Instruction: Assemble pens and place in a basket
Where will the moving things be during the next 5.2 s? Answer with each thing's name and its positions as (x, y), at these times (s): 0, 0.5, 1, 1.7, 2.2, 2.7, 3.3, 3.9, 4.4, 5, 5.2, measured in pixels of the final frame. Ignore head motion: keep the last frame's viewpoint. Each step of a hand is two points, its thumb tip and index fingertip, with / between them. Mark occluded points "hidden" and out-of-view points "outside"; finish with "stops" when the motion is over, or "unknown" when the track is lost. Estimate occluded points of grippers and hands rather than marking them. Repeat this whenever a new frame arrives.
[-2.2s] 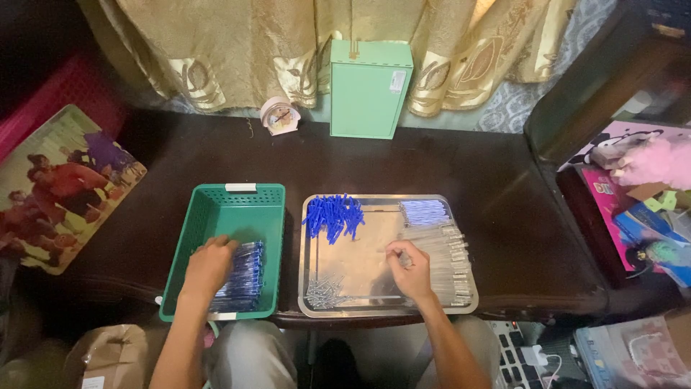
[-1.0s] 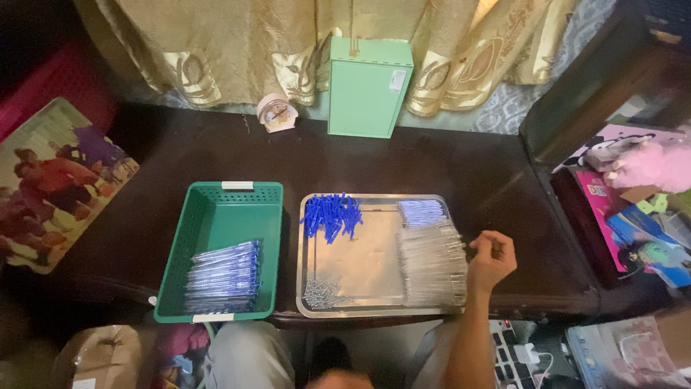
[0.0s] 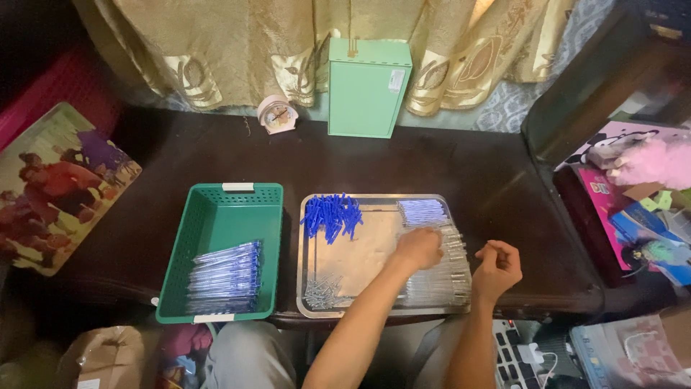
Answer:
clear pen barrel: hidden (439, 245) (355, 247) (324, 248) (324, 249) (338, 265) stops
small metal spring: hidden hidden hidden hidden (342, 281) (366, 258) (366, 261) (368, 260) (363, 263) hidden hidden
left hand: (439, 254)/(435, 244) (437, 252)/(436, 248) (356, 252)/(357, 247) (325, 251)/(329, 250) (324, 253)/(329, 251) (335, 268)/(339, 260) (342, 273)/(345, 266) (341, 274)/(345, 267) (345, 274)/(349, 268) (343, 270)/(346, 264) (342, 271)/(345, 263)
right hand: (491, 244)/(491, 243) (489, 246)/(487, 244) (423, 259)/(407, 260) (346, 287)/(337, 282) (345, 285)/(344, 280) (369, 260)/(367, 259) (369, 263)/(369, 262) (374, 261)/(374, 260) (369, 264)/(367, 260) (424, 209)/(423, 209) (423, 214)/(421, 215)

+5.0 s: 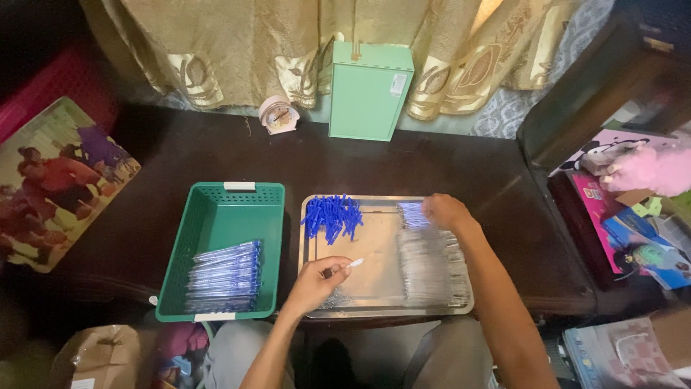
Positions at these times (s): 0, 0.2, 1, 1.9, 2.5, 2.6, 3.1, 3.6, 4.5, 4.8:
thin ink refill: hidden hidden (422, 212) (388, 241) (379, 249) (378, 249) (364, 256) (360, 255) (351, 257) (349, 254)
left hand: (349, 271)/(351, 265) (348, 272)/(350, 264) (349, 272)/(351, 265) (342, 266)/(345, 260) (342, 269)/(345, 263) (343, 271)/(347, 264) (344, 272)/(347, 264) (343, 271)/(345, 263) (333, 268)/(347, 262) (335, 266)/(345, 260)
right hand: (427, 212)/(425, 213) (426, 217)/(423, 219) (427, 216)/(424, 218) (390, 244)/(390, 240) (384, 250)/(381, 247) (385, 252)/(381, 248) (377, 257)/(370, 241) (372, 253)/(371, 248) (372, 248)/(365, 240) (373, 240)/(367, 237)

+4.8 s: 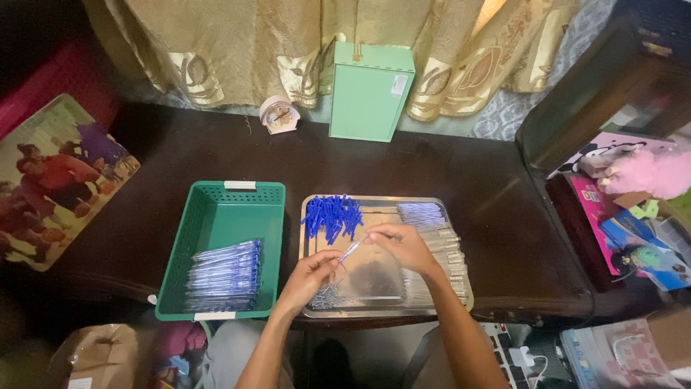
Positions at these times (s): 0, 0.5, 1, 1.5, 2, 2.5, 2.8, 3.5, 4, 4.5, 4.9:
clear pen barrel: (341, 258) (346, 261) (345, 263) (346, 262) (340, 258) (343, 261) (342, 263) (344, 266) (345, 267) (343, 268) (245, 247)
blue pen clicker: hidden hidden hidden (354, 219) (369, 236) (373, 248) (373, 251) (368, 257) (361, 260) (361, 262) (263, 232)
left hand: (335, 263)/(345, 258) (343, 269)/(347, 263) (343, 270)/(347, 265) (343, 270)/(347, 265) (341, 265)/(344, 259) (342, 268)/(344, 260) (343, 269)/(344, 262) (344, 271)/(344, 262) (348, 269)/(349, 260) (348, 271)/(348, 261) (252, 245)/(251, 233)
right hand: (374, 237)/(367, 235) (363, 220)/(359, 213) (362, 223)/(360, 218) (362, 227)/(357, 222) (372, 241)/(370, 235) (377, 250)/(374, 246) (378, 254)/(374, 250) (378, 260)/(376, 253) (369, 264)/(360, 249) (368, 265)/(360, 246) (379, 266)/(378, 237)

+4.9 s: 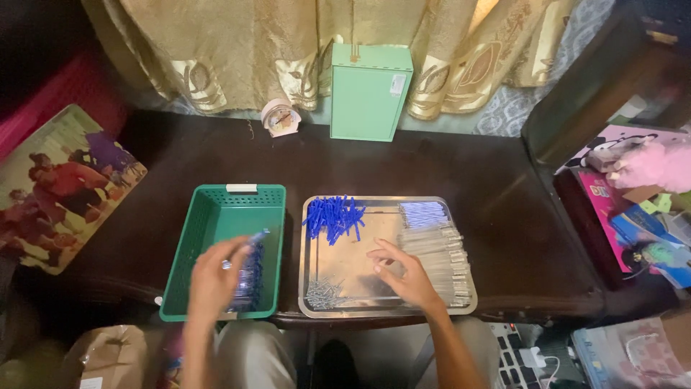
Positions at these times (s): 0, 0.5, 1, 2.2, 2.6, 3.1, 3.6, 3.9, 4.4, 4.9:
left hand: (248, 250)/(248, 239) (230, 266)/(237, 261) (229, 278)/(236, 273) (219, 280)/(232, 269) (218, 277)/(229, 270) (220, 274)/(228, 267) (220, 277)/(220, 274) (222, 279)/(221, 273) (219, 277)/(221, 271) (362, 253)/(356, 250)
right hand: (377, 269)/(376, 239) (376, 269)/(374, 241) (376, 267)/(372, 247) (393, 260)/(387, 250) (391, 261)/(385, 251) (391, 260)/(386, 252) (393, 260)/(388, 252) (394, 259)/(389, 252) (432, 246)/(428, 242) (473, 246)/(461, 249)

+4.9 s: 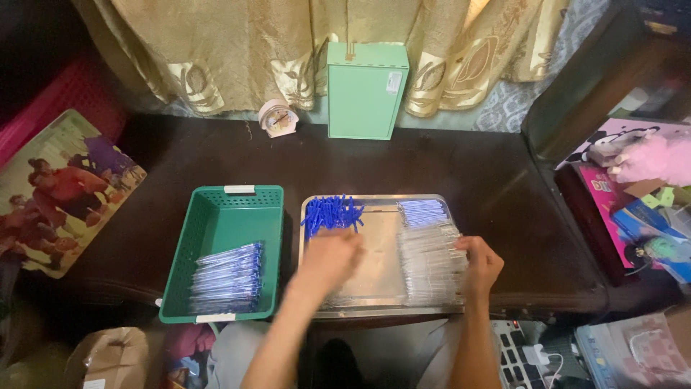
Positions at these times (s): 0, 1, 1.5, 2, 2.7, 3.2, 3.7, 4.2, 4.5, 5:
clear pen barrel: hidden hidden hidden hidden (458, 260) (369, 250) (343, 255) (332, 253) stops
left hand: (359, 252)/(354, 249) (449, 271)/(452, 264) (451, 271)/(450, 259) (452, 269)/(450, 258) (451, 263)/(452, 257) (375, 255)/(369, 247) (344, 257)/(343, 252) (337, 254)/(336, 246) stops
right hand: (473, 242)/(460, 246) (516, 244)/(500, 231) (505, 241)/(493, 234) (500, 241)/(487, 236) (495, 241)/(485, 235) (388, 271)/(387, 260) (343, 306)/(342, 290) (342, 306)/(343, 299) (343, 304)/(344, 299) (349, 291)/(349, 288)

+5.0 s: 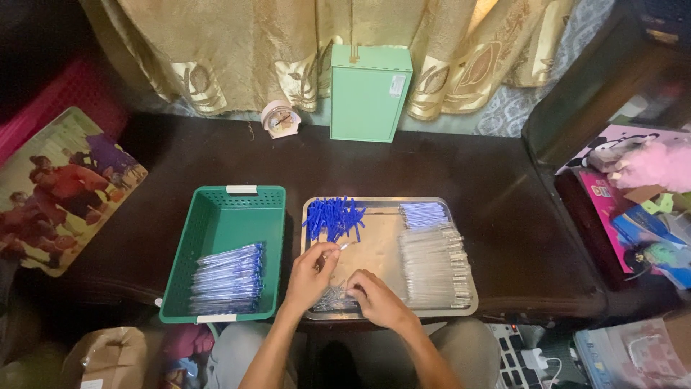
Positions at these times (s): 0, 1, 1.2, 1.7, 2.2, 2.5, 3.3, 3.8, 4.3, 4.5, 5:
clear pen barrel: (333, 254) (330, 256) (329, 256) (327, 255) (326, 256) (327, 258) (337, 270) stops
small metal spring: hidden hidden hidden hidden hidden (341, 298) (359, 270) (358, 272) (357, 273) (356, 272) hidden
left hand: (337, 254)/(336, 248) (333, 256)/(335, 252) (332, 256)/(334, 252) (330, 255)/(330, 252) (330, 255)/(330, 252) (330, 257)/(330, 253) (342, 272)/(343, 266) stops
right hand: (351, 292)/(351, 289) (348, 298)/(344, 294) (345, 302)/(344, 297) (345, 302)/(343, 298) (343, 305)/(345, 297) (342, 308)/(339, 298) (362, 278)/(356, 271) (365, 276)/(360, 270) (363, 276)/(360, 270) (366, 275)/(360, 268) (382, 261)/(376, 244)

